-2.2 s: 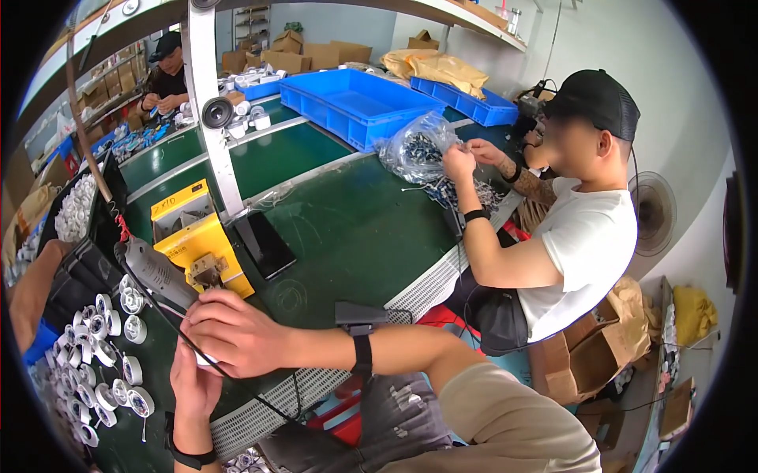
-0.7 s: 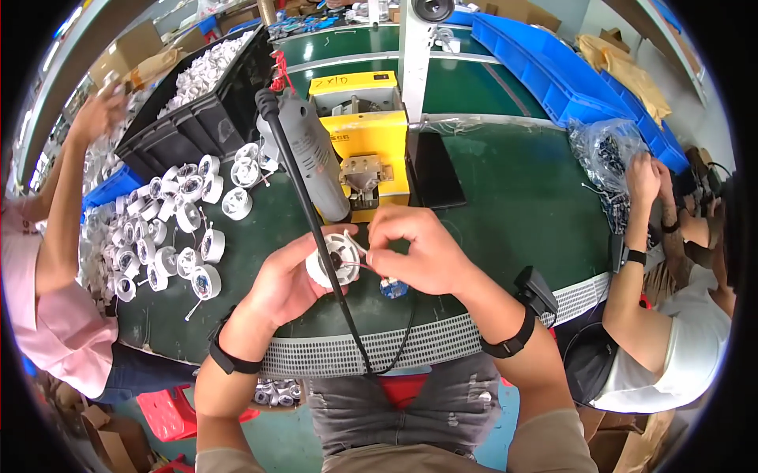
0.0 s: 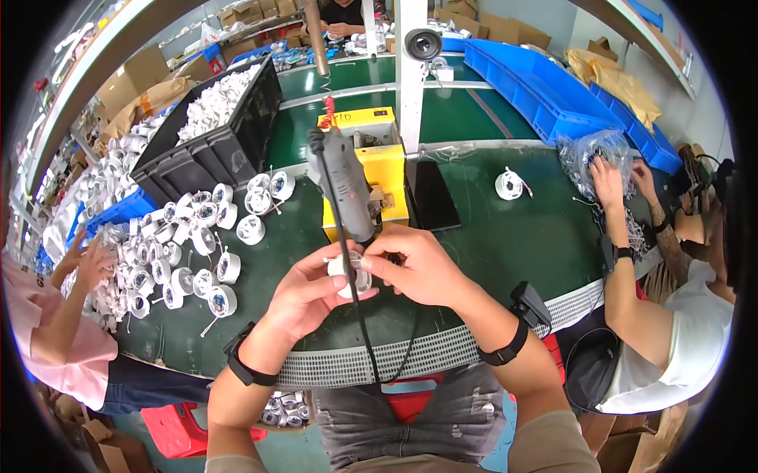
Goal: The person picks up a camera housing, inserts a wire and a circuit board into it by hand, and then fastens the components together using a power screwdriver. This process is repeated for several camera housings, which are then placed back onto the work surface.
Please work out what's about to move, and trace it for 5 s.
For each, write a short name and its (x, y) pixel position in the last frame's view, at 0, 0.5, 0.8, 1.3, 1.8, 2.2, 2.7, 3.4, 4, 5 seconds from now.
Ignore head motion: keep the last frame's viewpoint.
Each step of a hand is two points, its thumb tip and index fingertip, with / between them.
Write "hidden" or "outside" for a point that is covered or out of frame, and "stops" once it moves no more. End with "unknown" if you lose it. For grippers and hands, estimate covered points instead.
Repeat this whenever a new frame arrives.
grey power screwdriver: (343, 183) (343, 183) (343, 183) (343, 183) (331, 169) (389, 126) (395, 126) (381, 184) (364, 194) (366, 196)
left hand: (341, 278)/(355, 244) (316, 274)/(326, 261) (329, 285)/(348, 248) (357, 273)/(354, 232) (362, 267)/(372, 260) stops
right hand: (369, 266)/(371, 259) (366, 271)/(360, 261) (361, 278)/(354, 266) (363, 265)/(361, 244) (333, 212)/(353, 158) (369, 141)/(396, 108) (372, 139)/(396, 111) (363, 201)/(379, 166) (350, 214)/(364, 178) (347, 214)/(360, 181)

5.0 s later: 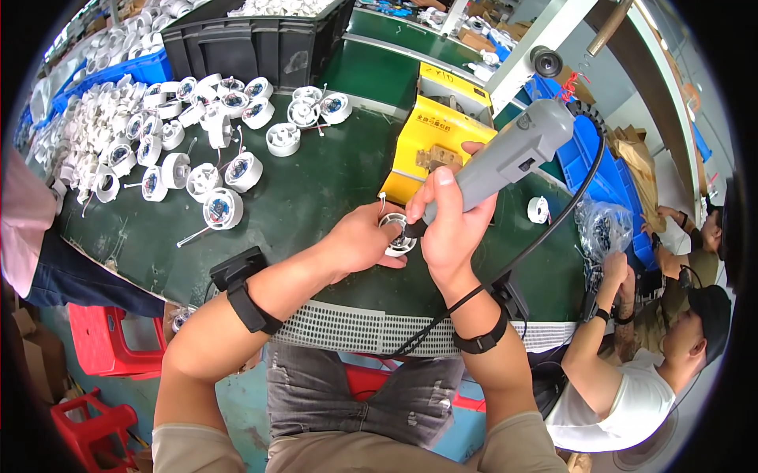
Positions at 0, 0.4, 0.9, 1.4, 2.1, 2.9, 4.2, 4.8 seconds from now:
grey power screwdriver: (497, 166) (483, 162) (452, 130) stops
white round camera housing: (397, 234) (391, 234) (262, 118) (241, 137) stops
white round camera housing: (539, 209) (539, 209) (533, 215) (519, 226) (430, 246) (416, 239) (423, 222) (416, 215)
left hand: (402, 227)/(406, 226) (399, 216)/(403, 220) (296, 140)/(279, 105) (405, 229)/(409, 244) (410, 229)/(422, 220) (403, 223)/(422, 210) (380, 191)/(404, 187) (382, 202)/(408, 170)
right hand: (443, 169)/(461, 145) (418, 182)/(434, 152) (533, 171)/(563, 175) (457, 234)/(508, 188) (432, 234)/(432, 201) (434, 238)/(430, 237) (453, 230)/(459, 208) (431, 233)/(429, 220)

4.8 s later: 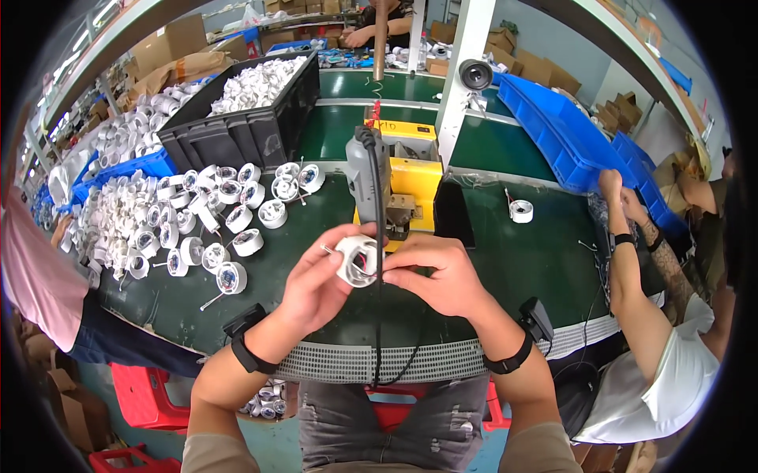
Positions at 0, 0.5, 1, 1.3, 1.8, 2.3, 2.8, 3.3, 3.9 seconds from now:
grey power screwdriver: (368, 177) (368, 177) (368, 177) (368, 177) (458, 151) (449, 143) (443, 205) (431, 207) (426, 206)
white round camera housing: (359, 261) (370, 266) (379, 264) (386, 273) (387, 282) (384, 280) (379, 278) stops
left hand: (336, 256)/(359, 224) (356, 263)/(376, 233) (380, 276)/(383, 232) (387, 274)/(391, 249) (387, 277)/(396, 268) (384, 275)/(393, 267) (381, 272)/(387, 265) stops
right hand: (394, 272)/(387, 261) (382, 275)/(385, 259) (388, 264)/(390, 242) (399, 228)/(421, 188) (444, 149)/(458, 126) (430, 148)/(437, 129) (420, 221)/(424, 182) (403, 225)/(410, 186) (390, 234)/(395, 194)

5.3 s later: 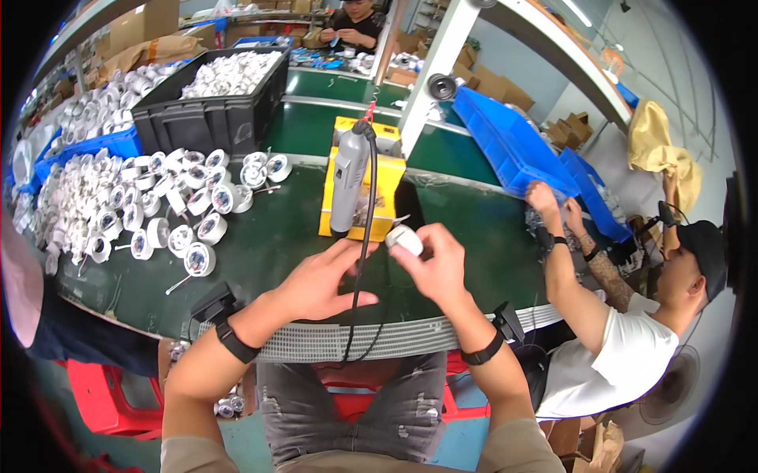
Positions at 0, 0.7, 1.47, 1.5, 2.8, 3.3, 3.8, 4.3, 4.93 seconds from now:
grey power screwdriver: (349, 177) (349, 177) (349, 177) (349, 177) (349, 177) (349, 177) (349, 177) (356, 171) (428, 146)
white round camera housing: (404, 242) (348, 259) (346, 262) (346, 262) (357, 260) (352, 260) (358, 257) (346, 263) (348, 267)
left hand: (371, 296)/(378, 254) (341, 248)/(355, 237) (334, 230)/(355, 246) (335, 231)/(356, 244) (342, 248)/(352, 233) (340, 246)/(345, 238) (357, 267)/(352, 234) (351, 263)/(352, 245) (352, 264)/(353, 254)
right hand: (395, 248)/(419, 245) (376, 246)/(367, 247) (366, 269)/(376, 271) (366, 267)/(377, 271) (362, 266)/(369, 253) (360, 269)/(366, 255) (365, 259)/(368, 239) (339, 212)/(369, 166) (408, 147)/(419, 131)

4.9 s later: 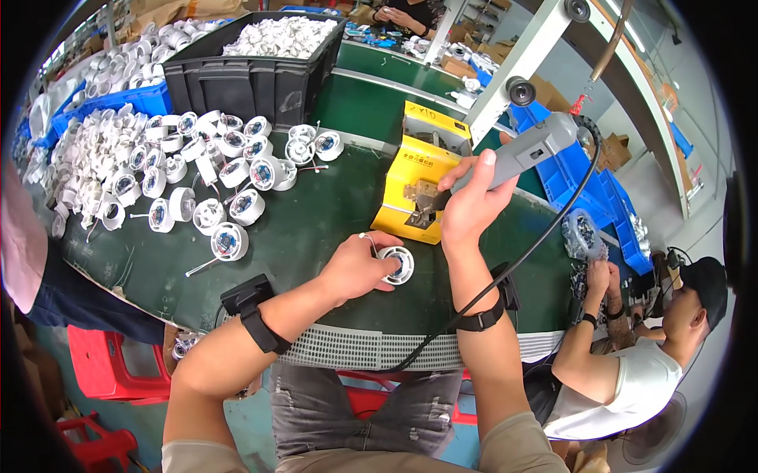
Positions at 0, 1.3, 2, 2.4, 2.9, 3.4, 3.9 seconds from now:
grey power screwdriver: (515, 157) (474, 190) (465, 193) (484, 188) (419, 152) (368, 171) (387, 173)
white round camera housing: (394, 265) (387, 256) (385, 256) (347, 199) hidden hidden hidden
left hand: (399, 262)/(399, 250) (389, 246)/(394, 245) (388, 244)/(390, 244) (358, 219)/(357, 185) (317, 216)/(307, 183) (319, 154)/(314, 139) (284, 161)/(285, 147)
right hand: (489, 151)/(498, 134) (441, 196)/(446, 173) (432, 208)/(432, 181) (436, 205)/(444, 176) (393, 188)/(424, 162) (362, 215)/(389, 170) (374, 212)/(389, 178)

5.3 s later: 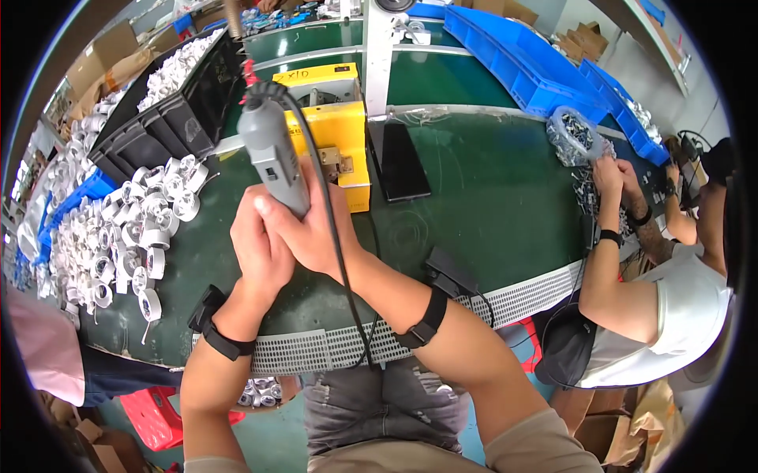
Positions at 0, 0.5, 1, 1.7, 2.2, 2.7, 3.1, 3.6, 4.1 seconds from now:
grey power screwdriver: (275, 154) (276, 153) (248, 162) (256, 145) (251, 183) stops
left hand: (276, 200)/(281, 194) (277, 202)/(284, 195) (269, 212)/(271, 201) (258, 252)/(240, 232) (327, 281)/(338, 304) (381, 357)/(418, 318) (380, 364)/(417, 324) (381, 365)/(411, 318) (365, 332)/(376, 295)
right hand: (257, 203)/(276, 178) (258, 202)/(283, 179) (247, 207)/(279, 177) (259, 201)/(313, 137) (222, 420)/(240, 384) (213, 453)/(199, 444) (218, 462)/(203, 443) (218, 446)/(210, 421) (215, 426)/(202, 412)

